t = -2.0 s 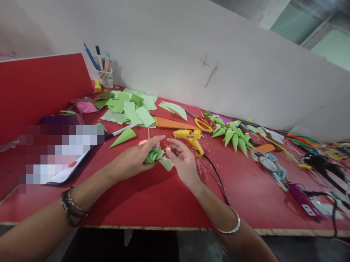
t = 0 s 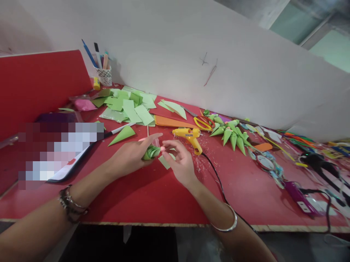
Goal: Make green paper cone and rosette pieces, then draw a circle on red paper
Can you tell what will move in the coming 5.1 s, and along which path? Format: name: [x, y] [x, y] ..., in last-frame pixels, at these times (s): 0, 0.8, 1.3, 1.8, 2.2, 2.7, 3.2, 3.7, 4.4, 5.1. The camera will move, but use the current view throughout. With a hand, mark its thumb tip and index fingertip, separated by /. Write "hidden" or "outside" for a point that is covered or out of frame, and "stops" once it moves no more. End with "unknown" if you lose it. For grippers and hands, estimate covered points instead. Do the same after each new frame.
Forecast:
green nested paper cone rosette: [151, 153] [154, 156] [154, 155] [154, 153] [155, 155] [154, 154] [153, 155] [153, 153] [152, 161] [151, 168]
clear bag of light pink clay: [143, 140] [143, 140] [143, 140] [143, 140] [143, 140] [143, 140] [143, 140] [143, 140] [143, 140] [153, 145]
right hand: [164, 152]/[162, 145] [164, 151]/[162, 150] [162, 154]/[168, 165] [164, 151]/[163, 155] [165, 151]/[165, 152] [164, 151]/[164, 154] [163, 151]/[162, 156] [166, 149]/[164, 149] [171, 148]/[167, 144] [170, 149]/[164, 144]

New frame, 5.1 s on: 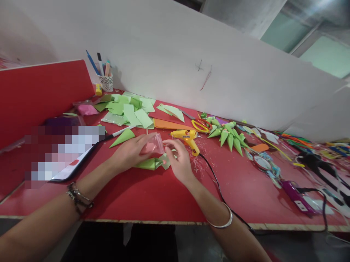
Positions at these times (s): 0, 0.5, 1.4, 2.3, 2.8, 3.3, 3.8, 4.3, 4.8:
clear bag of light pink clay: [152, 146] [153, 149] [154, 153] [155, 155] [150, 146] [143, 144] [144, 146] [143, 143] [143, 143]
left hand: [152, 150]/[155, 134] [153, 152]/[158, 137] [155, 156]/[160, 143] [156, 156]/[163, 145] [153, 149]/[156, 134] [146, 149]/[147, 136] [149, 147]/[150, 138] [131, 138]/[121, 133] [153, 177]/[157, 156]
right hand: [167, 149]/[162, 145] [165, 151]/[164, 147] [161, 158]/[158, 157] [160, 158]/[158, 160] [166, 148]/[169, 148] [171, 145]/[163, 148] [166, 149]/[164, 156] [167, 147]/[165, 159] [167, 148]/[162, 146]

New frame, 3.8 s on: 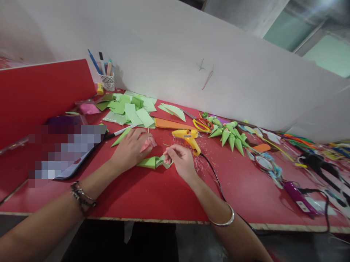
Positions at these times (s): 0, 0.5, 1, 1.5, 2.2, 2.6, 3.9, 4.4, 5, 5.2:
green nested paper cone rosette: [149, 163] [149, 163] [150, 163] [151, 156] [151, 151] [151, 152] [150, 153] [148, 168] stops
clear bag of light pink clay: [145, 145] [145, 142] [145, 142] [145, 142] [145, 142] [145, 142] [145, 142] [146, 145] [154, 144] [154, 144]
left hand: [151, 146]/[151, 137] [132, 137]/[123, 132] [155, 176]/[158, 155] [152, 161]/[152, 157] [155, 157]/[154, 152] [155, 159]/[156, 150] [155, 159]/[154, 154] [153, 150]/[153, 143] [150, 148]/[157, 134] [150, 148]/[158, 135]
right hand: [167, 148]/[165, 156] [169, 146]/[167, 158] [168, 147]/[163, 146] [171, 144]/[170, 142] [164, 151]/[162, 151] [165, 151]/[161, 148] [164, 151]/[161, 150] [172, 147]/[167, 146] [171, 147]/[164, 144] [168, 149]/[162, 147]

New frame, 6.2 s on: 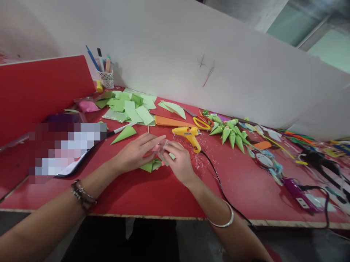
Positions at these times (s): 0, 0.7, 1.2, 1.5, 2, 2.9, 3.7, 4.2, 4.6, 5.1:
green nested paper cone rosette: [148, 167] [148, 167] [148, 167] [148, 167] [149, 164] [152, 146] [153, 147] [151, 146] [154, 149] [154, 148]
clear bag of light pink clay: [157, 150] [158, 144] [145, 136] [145, 141] [142, 138] stops
left hand: [157, 151]/[167, 138] [154, 147]/[161, 136] [145, 140]/[149, 128] [150, 145]/[152, 134] [152, 174]/[157, 161] [158, 152]/[160, 144] [159, 152]/[160, 143] [153, 142]/[158, 134] [156, 148]/[163, 136] [156, 147]/[163, 134]
right hand: [164, 150]/[157, 150] [169, 145]/[166, 146] [174, 141]/[173, 148] [170, 143]/[172, 149] [176, 140]/[173, 150] [171, 143]/[169, 137] [168, 144]/[168, 143] [167, 146]/[166, 145] [164, 148]/[162, 146] [166, 147]/[161, 145]

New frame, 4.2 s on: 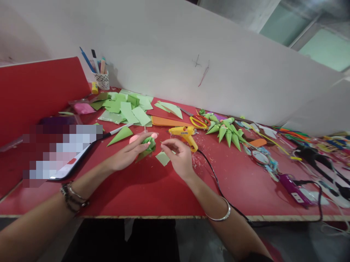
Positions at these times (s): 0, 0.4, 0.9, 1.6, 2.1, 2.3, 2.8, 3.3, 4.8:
green nested paper cone rosette: [147, 147] [150, 149] [150, 148] [150, 149] [148, 148] [148, 155] [144, 158] stops
clear bag of light pink clay: [136, 138] [136, 138] [136, 138] [136, 138] [136, 138] [136, 138] [140, 141] [151, 144] [138, 135]
thin wooden toothpick: hidden hidden hidden hidden [162, 141] [168, 135] [164, 142] hidden hidden
left hand: [149, 142]/[155, 134] [152, 148]/[159, 136] [152, 147]/[159, 135] [152, 147]/[160, 135] [150, 146]/[157, 135] [156, 158]/[157, 143] [144, 145]/[141, 133] [150, 146]/[153, 135] [102, 122]/[107, 116]
right hand: [163, 146]/[162, 145] [160, 148]/[158, 146] [162, 147]/[157, 145] [159, 149]/[156, 149] [165, 144]/[161, 141] [176, 140]/[171, 138] [172, 140]/[168, 143] [165, 145]/[160, 142] [163, 146]/[161, 147]

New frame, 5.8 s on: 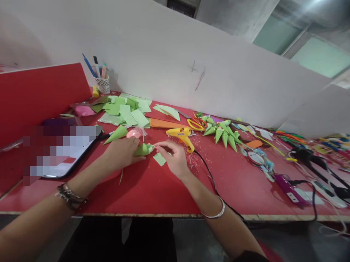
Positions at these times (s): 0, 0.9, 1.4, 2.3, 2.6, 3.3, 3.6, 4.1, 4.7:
green nested paper cone rosette: [142, 151] [148, 142] [151, 147] [151, 146] [151, 145] [150, 146] [150, 147] stops
left hand: [147, 155]/[139, 149] [150, 148]/[150, 152] [152, 153]/[158, 151] [152, 152]/[154, 152] [152, 151]/[156, 148] [151, 154]/[156, 149] [151, 156]/[156, 148] [152, 156]/[153, 153] [153, 162]/[152, 152]
right hand: [158, 147]/[154, 147] [163, 144]/[163, 141] [162, 145]/[159, 144] [161, 145]/[159, 144] [161, 145]/[159, 144] [159, 146]/[159, 146] [161, 144]/[158, 147] stops

